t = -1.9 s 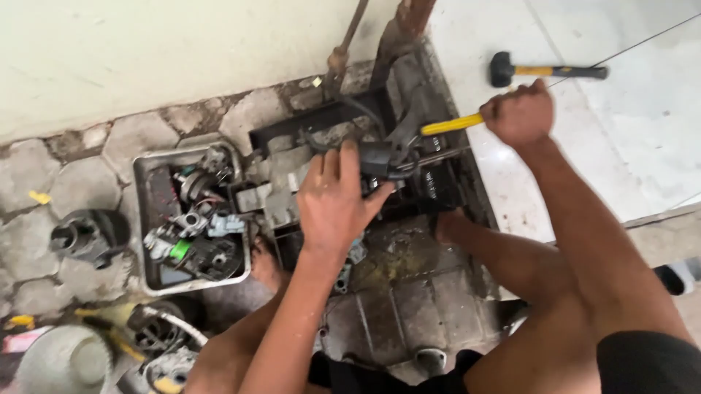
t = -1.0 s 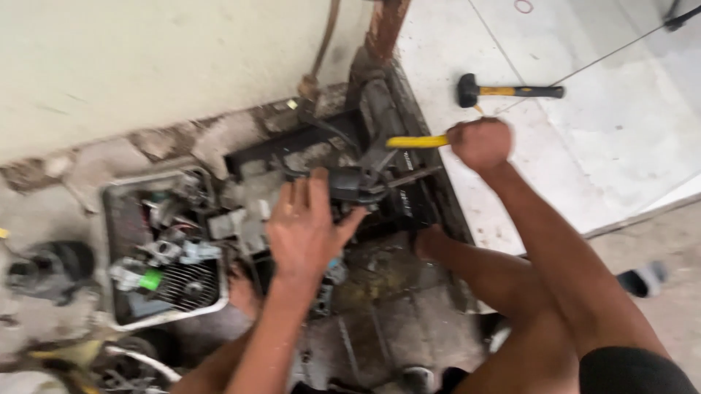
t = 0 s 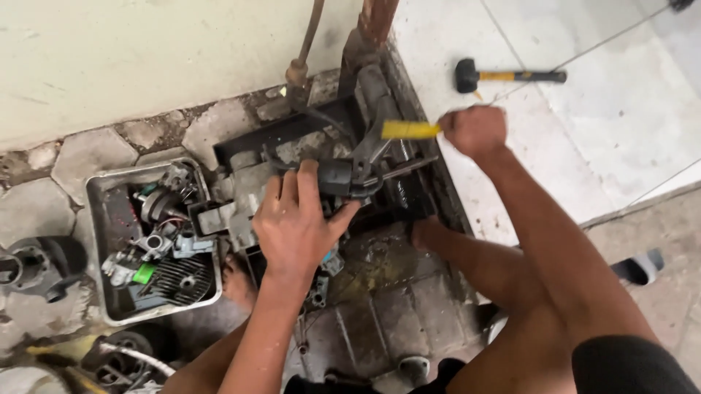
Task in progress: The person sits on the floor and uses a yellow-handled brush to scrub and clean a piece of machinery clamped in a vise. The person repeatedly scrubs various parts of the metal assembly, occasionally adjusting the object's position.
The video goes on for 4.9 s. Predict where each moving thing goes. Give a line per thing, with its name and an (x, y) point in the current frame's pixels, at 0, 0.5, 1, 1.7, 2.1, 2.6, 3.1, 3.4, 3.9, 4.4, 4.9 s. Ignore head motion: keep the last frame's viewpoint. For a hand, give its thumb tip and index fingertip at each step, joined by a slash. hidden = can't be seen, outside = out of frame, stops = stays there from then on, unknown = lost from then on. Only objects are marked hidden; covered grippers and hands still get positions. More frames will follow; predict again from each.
yellow-handled wire brush: (412, 130) (411, 132) (409, 124) (477, 94) (410, 254) (393, 243) (362, 249) (313, 300) (289, 281) (302, 279) hidden
gray engine crankcase assembly with black ignition coil: (287, 193) (287, 193) (284, 198) (261, 238) (270, 221) (257, 231) (258, 229) (256, 229) (247, 237) (259, 227) (261, 224)
left hand: (361, 196)/(309, 162) (356, 193)/(310, 161) (348, 187)/(309, 163) (312, 235)/(274, 185) (281, 241)/(264, 194) (243, 230)/(245, 209) (240, 227)/(248, 209) (235, 246)/(240, 223) (232, 240)/(234, 209) (279, 223)/(288, 212) (284, 204)/(278, 215)
right hand: (444, 120)/(458, 130) (442, 120)/(455, 130) (443, 120)/(456, 131) (488, 127)/(468, 169) (426, 260)/(398, 299) (404, 267)/(400, 308) (377, 289)/(372, 309) (350, 331)/(352, 328) (327, 340)/(316, 299) (309, 300)/(304, 275) (293, 280)/(293, 284)

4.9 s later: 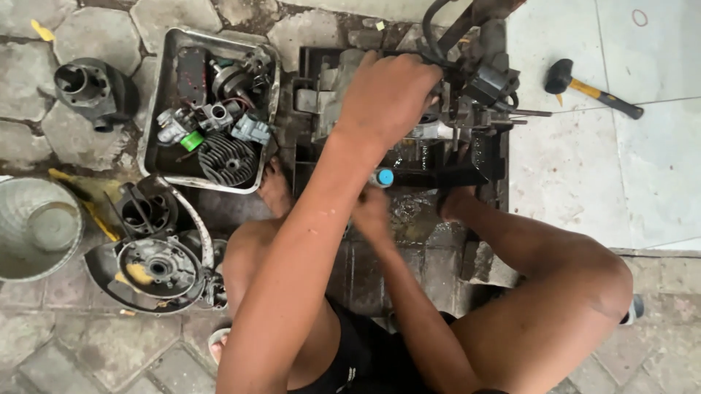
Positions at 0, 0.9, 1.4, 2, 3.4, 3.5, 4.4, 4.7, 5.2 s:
yellow-handled wire brush: hidden hidden hidden hidden (401, 160) (387, 181) (388, 174) (393, 167) (395, 166)
left hand: (428, 93)/(418, 101) (419, 94)/(419, 106) (415, 88)/(430, 87) (421, 102)/(426, 95) (426, 97)/(415, 109) (419, 96)/(416, 105) (424, 95)/(414, 110) (426, 98)/(421, 100) (410, 104)/(410, 91)
right hand: (350, 193)/(348, 197) (342, 194)/(339, 198) (341, 198)/(341, 205) (361, 199)/(359, 195) (419, 188)/(403, 163) (415, 205)/(392, 192) (414, 208)/(400, 187) (406, 195)/(399, 175) (409, 197)/(401, 176)

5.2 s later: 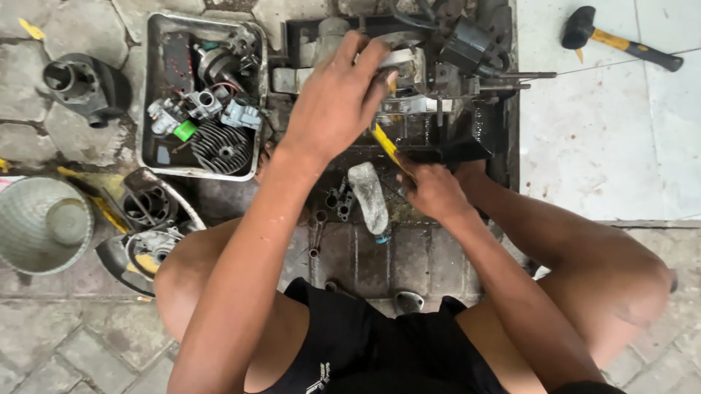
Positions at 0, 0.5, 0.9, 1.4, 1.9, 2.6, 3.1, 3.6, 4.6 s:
yellow-handled wire brush: (387, 144) (398, 186) (393, 190) (397, 197) (416, 154) (387, 155) (381, 139) (328, 150) (329, 144)
clear plastic bottle with blue cap: (369, 199) (369, 199) (371, 186) (368, 202) (379, 193) (350, 174) (342, 192) (331, 205) (405, 186)
left hand: (384, 75)/(382, 60) (379, 182)/(393, 173) (374, 222)/(388, 205) (379, 229)/(387, 215) (377, 214)/(366, 186) (349, 146)/(354, 149) (351, 180)/(315, 162) (348, 204)/(314, 190) (420, 214)/(400, 181)
right hand: (401, 177)/(394, 155) (409, 205)/(411, 195) (404, 211)/(408, 203) (448, 190)/(455, 179) (424, 175)/(428, 164) (401, 180)/(401, 164) (384, 165)/(385, 165) (341, 190)/(334, 186) (338, 176)/(336, 174)

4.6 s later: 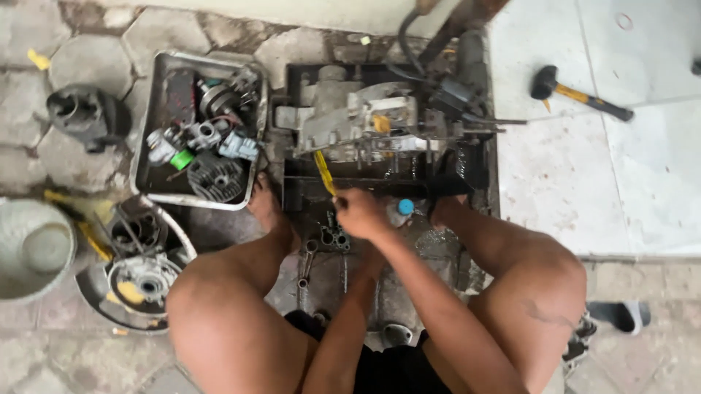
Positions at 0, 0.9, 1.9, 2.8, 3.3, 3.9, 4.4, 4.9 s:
yellow-handled wire brush: (325, 175) (342, 167) hidden (341, 176) hidden hidden (345, 176) (351, 190)
left hand: (408, 244)/(389, 213) (352, 246)/(334, 233) (362, 154)/(349, 122) (355, 151)/(367, 96) (357, 153)/(370, 90) stops
right hand: (333, 205)/(331, 203) (350, 194)/(346, 188) (326, 204)/(318, 198) (337, 198)/(336, 186) (317, 207)/(310, 198) (315, 209)/(308, 195) (340, 194)/(343, 177) (361, 188)/(350, 184)

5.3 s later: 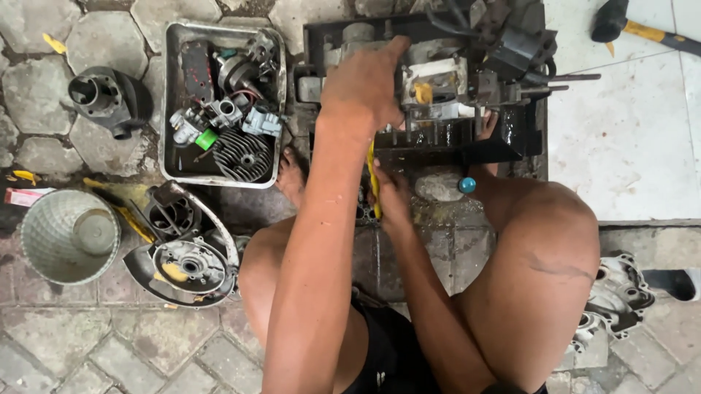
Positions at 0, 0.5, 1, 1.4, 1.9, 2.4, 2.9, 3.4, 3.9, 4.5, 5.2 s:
yellow-handled wire brush: (372, 166) (372, 162) (377, 161) (381, 160) (387, 159) hidden hidden hidden hidden hidden hidden
left hand: (388, 128)/(406, 41) (394, 128)/(407, 44) (396, 130)/(407, 49) (391, 120)/(404, 60) (392, 125)/(402, 56) (393, 122)/(400, 60) (381, 118)/(401, 62) (397, 118)/(402, 51) (395, 132)/(399, 62) (395, 128)/(407, 46) (395, 132)/(407, 49)
right hand: (373, 161)/(370, 177) (368, 180)/(376, 158) (369, 182)/(376, 179) (379, 178)/(383, 182) (391, 190)/(401, 183) (366, 179)/(367, 179) (367, 197)/(361, 199) (358, 176)/(356, 181) (357, 179)/(344, 174) (347, 179)/(344, 182) (345, 196)/(337, 194)

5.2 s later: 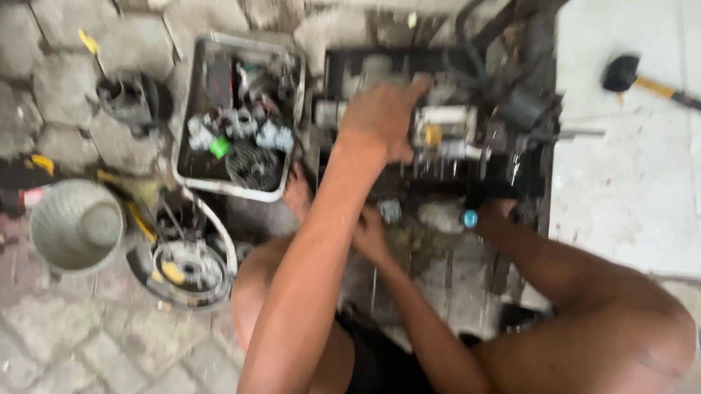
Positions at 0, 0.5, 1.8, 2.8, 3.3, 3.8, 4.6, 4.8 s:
yellow-handled wire brush: hidden hidden (372, 202) (394, 207) (395, 200) (378, 204) hidden hidden
right hand: (350, 215)/(342, 212) (349, 199)/(344, 195) (371, 186)/(357, 182) (401, 201)/(388, 193) (403, 193)/(392, 188) (375, 185)/(363, 187) (375, 187)/(378, 197) (376, 189)/(378, 183)

